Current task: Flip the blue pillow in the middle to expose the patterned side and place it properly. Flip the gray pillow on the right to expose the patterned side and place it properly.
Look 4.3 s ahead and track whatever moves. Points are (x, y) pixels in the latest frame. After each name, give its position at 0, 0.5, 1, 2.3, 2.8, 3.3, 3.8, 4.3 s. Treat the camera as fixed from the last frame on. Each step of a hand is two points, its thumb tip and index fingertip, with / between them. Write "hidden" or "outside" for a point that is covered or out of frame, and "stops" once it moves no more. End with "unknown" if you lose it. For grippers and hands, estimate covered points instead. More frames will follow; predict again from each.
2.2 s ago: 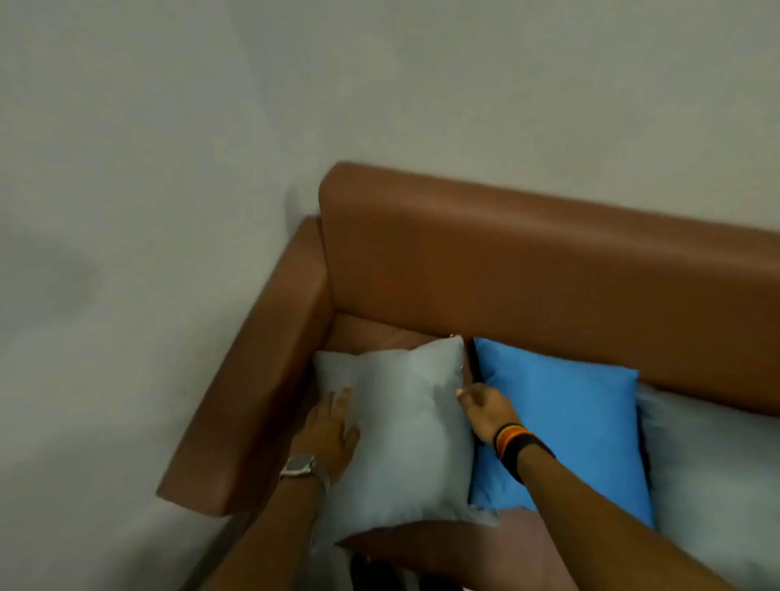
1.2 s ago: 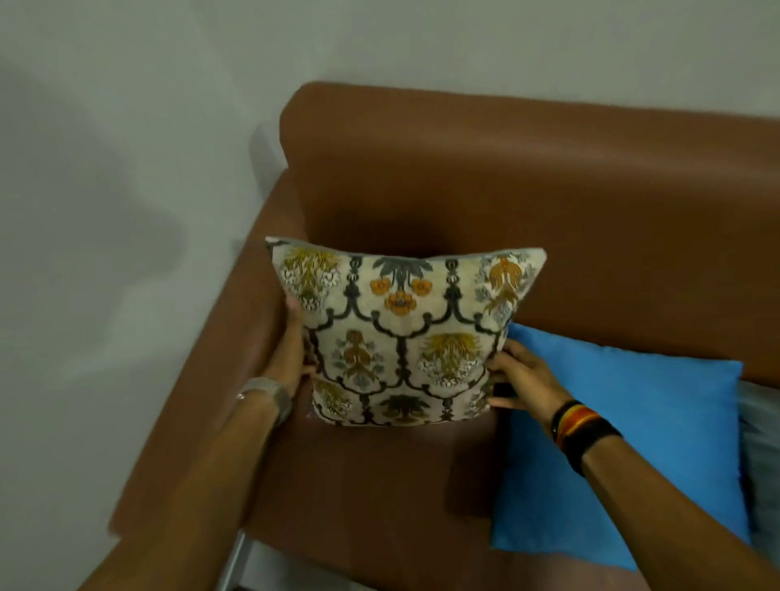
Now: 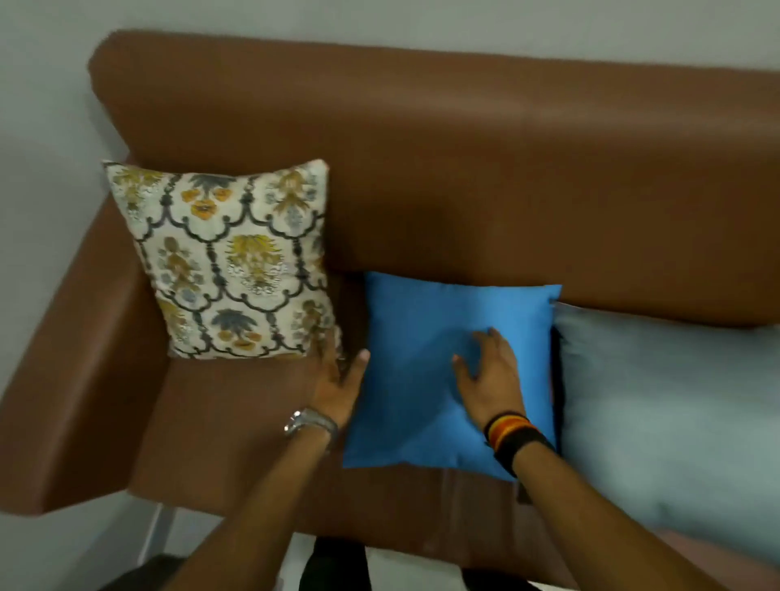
blue fan-patterned pillow: (448, 372) (477, 389) (482, 276) (494, 298) stops
cream floral pillow with gray back: (676, 426) (676, 426) (676, 426) (606, 418) (672, 319) (758, 296) outside outside
left hand: (367, 351)/(328, 322) (403, 339)/(394, 332) (432, 272)/(384, 243) (647, 407)/(586, 372) (671, 271)/(631, 291) (747, 310)/(700, 321) (771, 317)/(738, 327) (634, 336)/(604, 341)
right hand: (453, 363)/(474, 339) (572, 377)/(563, 369) (578, 270)/(563, 294) (777, 439)/(776, 441) outside outside outside outside

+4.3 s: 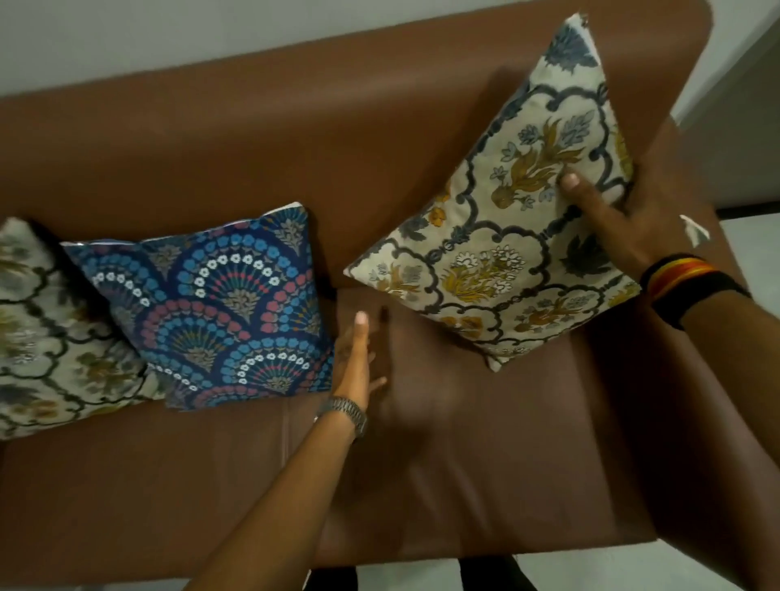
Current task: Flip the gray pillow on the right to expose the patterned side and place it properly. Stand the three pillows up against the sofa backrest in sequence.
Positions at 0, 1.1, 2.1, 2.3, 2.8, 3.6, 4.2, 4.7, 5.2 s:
cream floral pillow with gray back: (51, 341) (51, 341) (51, 341) (51, 341) (67, 321) (16, 299) outside outside outside
blue fan-patterned pillow: (219, 312) (157, 284) (149, 279) (91, 285) outside outside outside (130, 294) (191, 276)
cream floral pillow with gray back: (514, 234) (510, 280) stops
left hand: (360, 312)/(364, 319) (111, 322)/(191, 331) (113, 325)/(186, 332) (82, 377)/(134, 376) outside outside outside/(42, 390) (130, 315)/(205, 323) (160, 309)/(218, 310)
right hand: (571, 176)/(600, 156) (108, 230)/(198, 213) (154, 238)/(237, 206) (122, 268)/(181, 220) outside/(85, 309) outside outside (135, 263)/(240, 195) (179, 261)/(252, 201)

